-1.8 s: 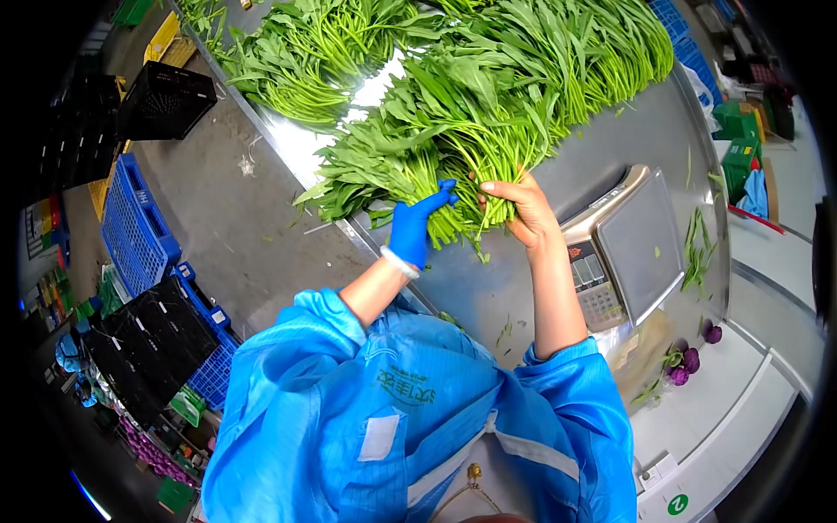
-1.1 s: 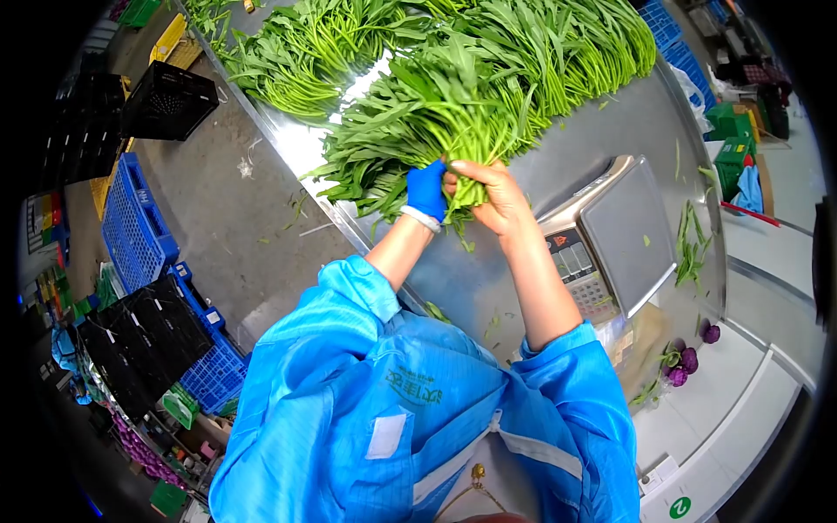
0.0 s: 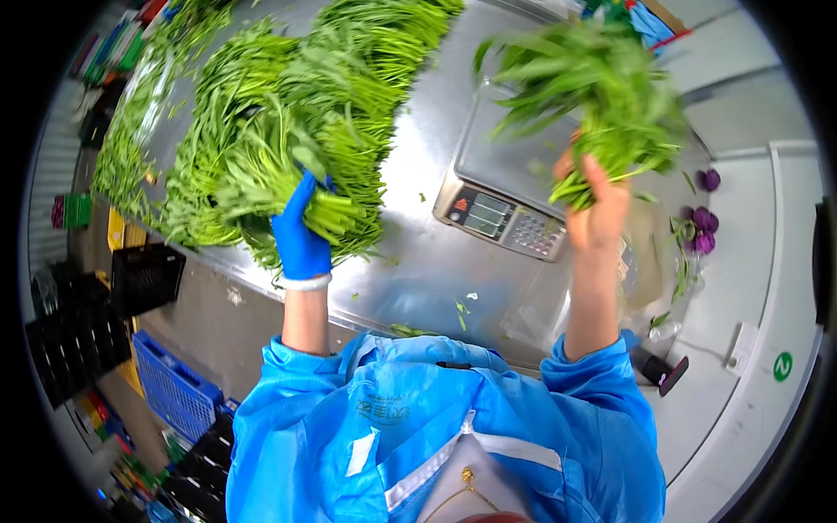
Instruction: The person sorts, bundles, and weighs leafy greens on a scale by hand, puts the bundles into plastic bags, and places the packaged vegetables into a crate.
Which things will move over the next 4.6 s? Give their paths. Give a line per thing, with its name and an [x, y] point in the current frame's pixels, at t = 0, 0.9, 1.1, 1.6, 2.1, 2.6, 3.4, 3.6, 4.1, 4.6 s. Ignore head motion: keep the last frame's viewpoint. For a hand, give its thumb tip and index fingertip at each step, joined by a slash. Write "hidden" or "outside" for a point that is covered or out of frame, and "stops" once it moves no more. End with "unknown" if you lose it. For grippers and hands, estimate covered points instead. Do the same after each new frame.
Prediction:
large bunch of water spinach: [602, 111] [531, 128] stops
medium bunch of water spinach: hidden hidden hidden hidden hidden [306, 223] [290, 219] [295, 214] [258, 181] [307, 258]
translucent beige wrapping sheet: [641, 261] [641, 261] [641, 261] [637, 247] [593, 257] stops
left hand: [310, 183]/[306, 166] [463, 154]/[451, 132] [468, 150]/[450, 138] [494, 184]/[481, 151] [402, 265]/[406, 257] [336, 268]/[344, 262] [326, 259]/[334, 254] [321, 243]/[324, 239] [281, 243]/[294, 239] [279, 281]/[287, 278]
right hand: [588, 157]/[591, 132] [596, 208]/[602, 207] [589, 197]/[588, 201] [605, 273]/[625, 255] [552, 276]/[561, 253] [340, 230]/[343, 212] [326, 217]/[328, 204] [325, 218]/[329, 199] [304, 202]/[303, 197] [345, 259]/[330, 236]

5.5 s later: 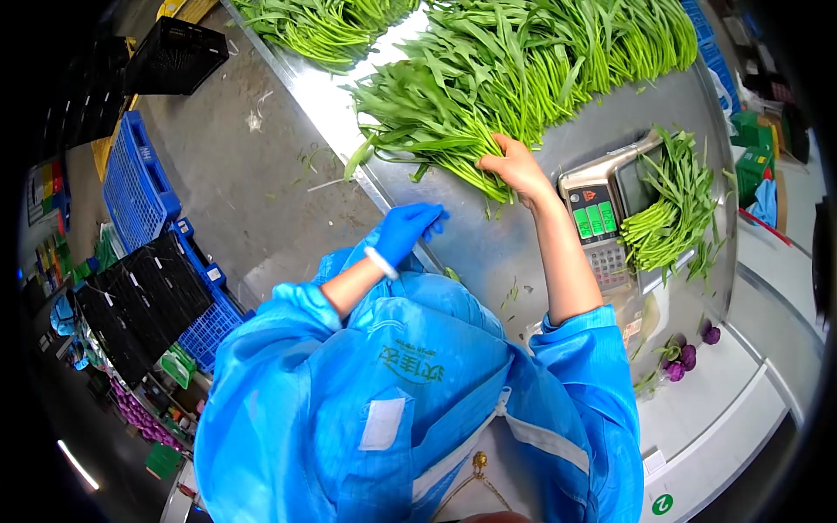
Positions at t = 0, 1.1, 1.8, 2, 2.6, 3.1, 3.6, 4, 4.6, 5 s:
medium bunch of water spinach: [438, 141] [478, 101] [598, 196] [676, 233] [697, 241] hidden hidden hidden hidden hidden
translucent beige wrapping sheet: [634, 324] [634, 324] [634, 324] [634, 324] [634, 324] [614, 343] [660, 364] [589, 346] [586, 335] [586, 334]
left hand: [435, 209]/[443, 212] [464, 164]/[494, 175] [555, 258]/[548, 249] [556, 313]/[547, 308] [531, 285]/[531, 272] [546, 321]/[558, 305] [517, 328]/[535, 313] [585, 286]/[595, 281] [580, 348]/[599, 343] [583, 348]/[601, 340]
right hand: [480, 162]/[475, 145] [522, 217]/[522, 169] [576, 253]/[591, 223] [646, 274]/[663, 254] [664, 258]/[684, 263] [573, 346]/[595, 346] [637, 389]/[640, 385] [595, 342]/[604, 336] [644, 346]/[647, 344] [703, 322]/[710, 320]

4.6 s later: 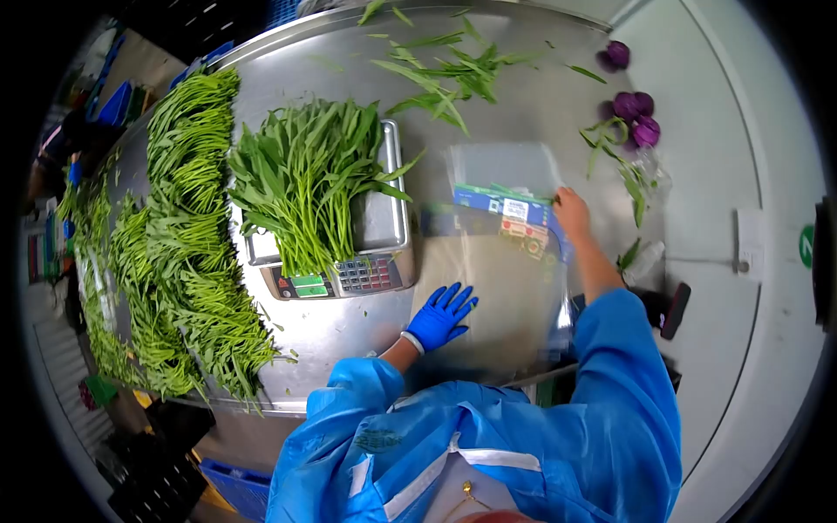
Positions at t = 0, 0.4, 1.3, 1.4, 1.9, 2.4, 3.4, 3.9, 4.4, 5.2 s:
large bunch of water spinach: [307, 180] [307, 180] [307, 180] [307, 180] [307, 180] [307, 180] [321, 168] [495, 276] [492, 277] [509, 323]
small bunch of water spinach: hidden hidden [288, 188] [270, 190] [178, 263] [237, 384] hidden hidden hidden hidden
translucent beige wrapping sheet: [490, 288] [491, 286] [479, 295] [479, 295] [479, 295] [479, 295] [479, 295] [479, 295] [481, 315] [489, 304]
left hand: [467, 326]/[477, 298] [464, 327]/[471, 297] [301, 268]/[298, 249] [315, 254]/[311, 236] [342, 342]/[333, 321] [299, 352]/[298, 335] [305, 202]/[311, 191] [490, 317]/[486, 306] [412, 325]/[407, 313] [444, 339]/[446, 329]
right hand: [557, 199]/[557, 193] [504, 117]/[509, 96] [294, 213]/[302, 217] [284, 199]/[293, 201] [237, 347]/[232, 331] [290, 238]/[289, 212] [320, 222]/[345, 192] [498, 323]/[511, 312] [543, 335]/[548, 326] [472, 368]/[475, 366]

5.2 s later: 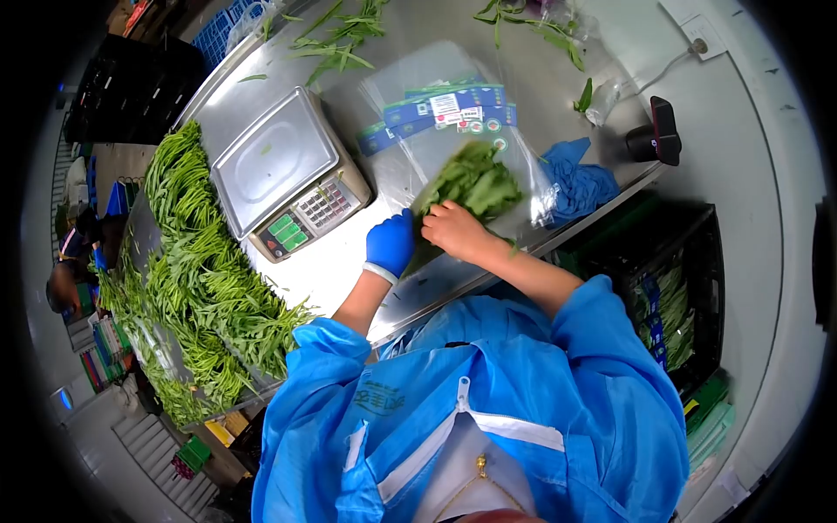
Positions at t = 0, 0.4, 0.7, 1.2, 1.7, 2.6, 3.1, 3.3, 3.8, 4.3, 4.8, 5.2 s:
large bunch of water spinach: [468, 194] [468, 212] [474, 200] [548, 254] [533, 293] [484, 210] [440, 265] [417, 234] [407, 269] [384, 277] [397, 259] [424, 265]
translucent beige wrapping sheet: [451, 190] [444, 207] [463, 199] [547, 251] [530, 294] [483, 208] [439, 247] [419, 216] [464, 243] [608, 178] [478, 175] [478, 175]
clear plastic bag with blue label: [458, 144] [458, 144] [458, 144] [462, 161] [477, 163] [472, 173] [435, 234] [422, 230] [421, 261] [417, 278] [428, 240] [442, 282]
left hand: [405, 228]/[404, 218] [428, 260]/[415, 226] [421, 259]/[422, 237] [451, 224]/[454, 221] [503, 206]/[505, 199] [473, 219]/[487, 216] [387, 275]/[415, 290] [341, 263]/[371, 293] [341, 312]/[378, 325] [331, 319]/[377, 345] [303, 310]/[357, 331] [405, 379]/[423, 374]
right hand: [434, 242]/[434, 238] [437, 259]/[420, 248] [443, 234]/[410, 204] [563, 273]/[557, 222] [537, 263]/[522, 265] [495, 171]/[487, 175] [490, 289]/[486, 264] [483, 239]/[487, 241] [421, 336]/[418, 320] [510, 481]/[513, 500] [423, 243]/[414, 216] [506, 352]/[495, 349]

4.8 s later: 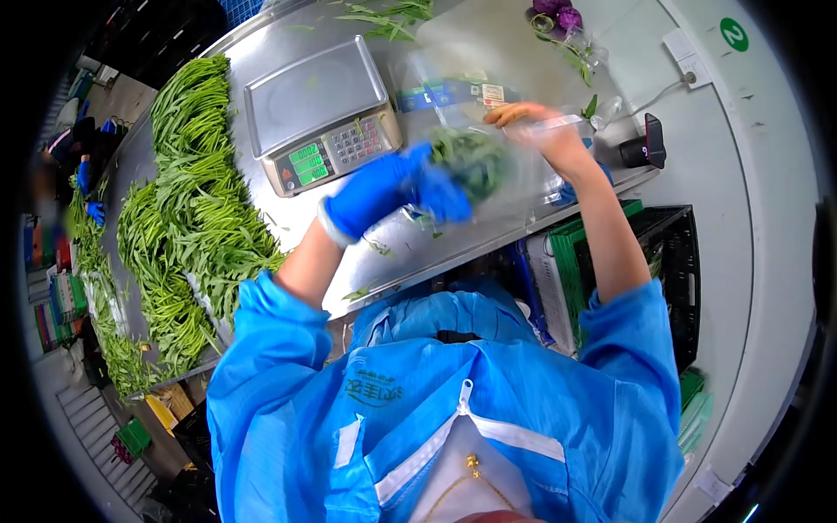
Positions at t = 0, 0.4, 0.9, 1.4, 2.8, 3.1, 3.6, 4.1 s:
large bunch of water spinach: [464, 163] [482, 187] [476, 226] [480, 226] [469, 226] [470, 223] [459, 215] [483, 195]
clear plastic bag with blue label: [477, 167] [487, 222] [480, 243] [482, 243] [469, 226] [470, 223] [459, 215] [483, 195]
left hand: [414, 142]/[452, 187] [445, 298]/[459, 299] [445, 313]/[454, 310] [446, 326]/[452, 322] [421, 258]/[425, 275] [418, 256]/[421, 274] [401, 244]/[404, 248] [398, 178]/[400, 158]
right hand: [516, 129]/[506, 112] [551, 269]/[544, 260] [497, 244]/[494, 220] [456, 341]/[456, 329] [518, 256]/[518, 260] [523, 256]/[520, 253] [502, 254]/[509, 229] [573, 223]/[576, 208]

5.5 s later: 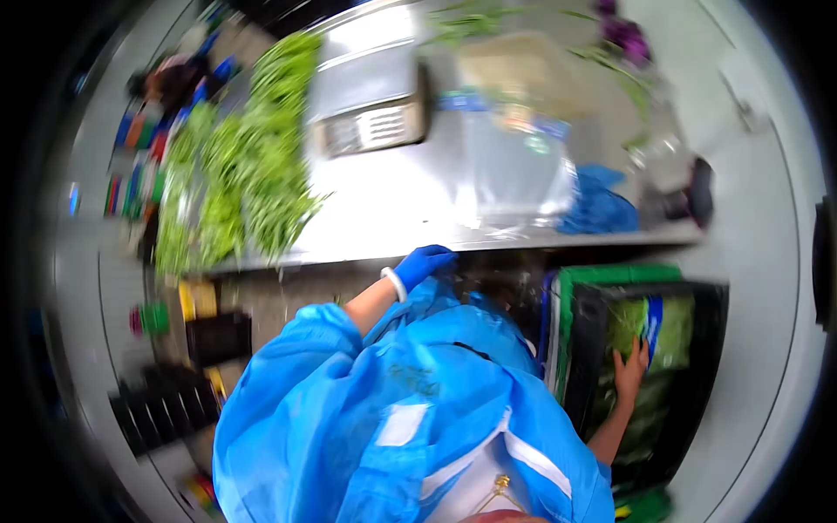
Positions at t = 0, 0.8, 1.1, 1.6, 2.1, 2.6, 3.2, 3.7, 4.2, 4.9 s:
small bunch of water spinach: hidden [285, 217] [280, 215] [277, 222] [261, 217] [262, 234] [255, 241] [255, 233] [232, 260] [264, 221]
left hand: [451, 257]/[456, 257] [306, 235]/[314, 231] [303, 227]/[311, 223] [297, 214]/[308, 207] [277, 223]/[288, 219] [268, 237]/[276, 232] [262, 244]/[273, 236] [262, 231]/[275, 221] [233, 244]/[240, 237] [278, 191]/[281, 191]
right hand: [623, 353]/[642, 338] [313, 212]/[309, 188] [312, 206]/[315, 200] [302, 226]/[307, 219] [297, 189]/[301, 193] [278, 222]/[281, 230] [277, 195]/[279, 201] [277, 240]/[286, 242] [293, 211]/[292, 205] [277, 178]/[272, 167]

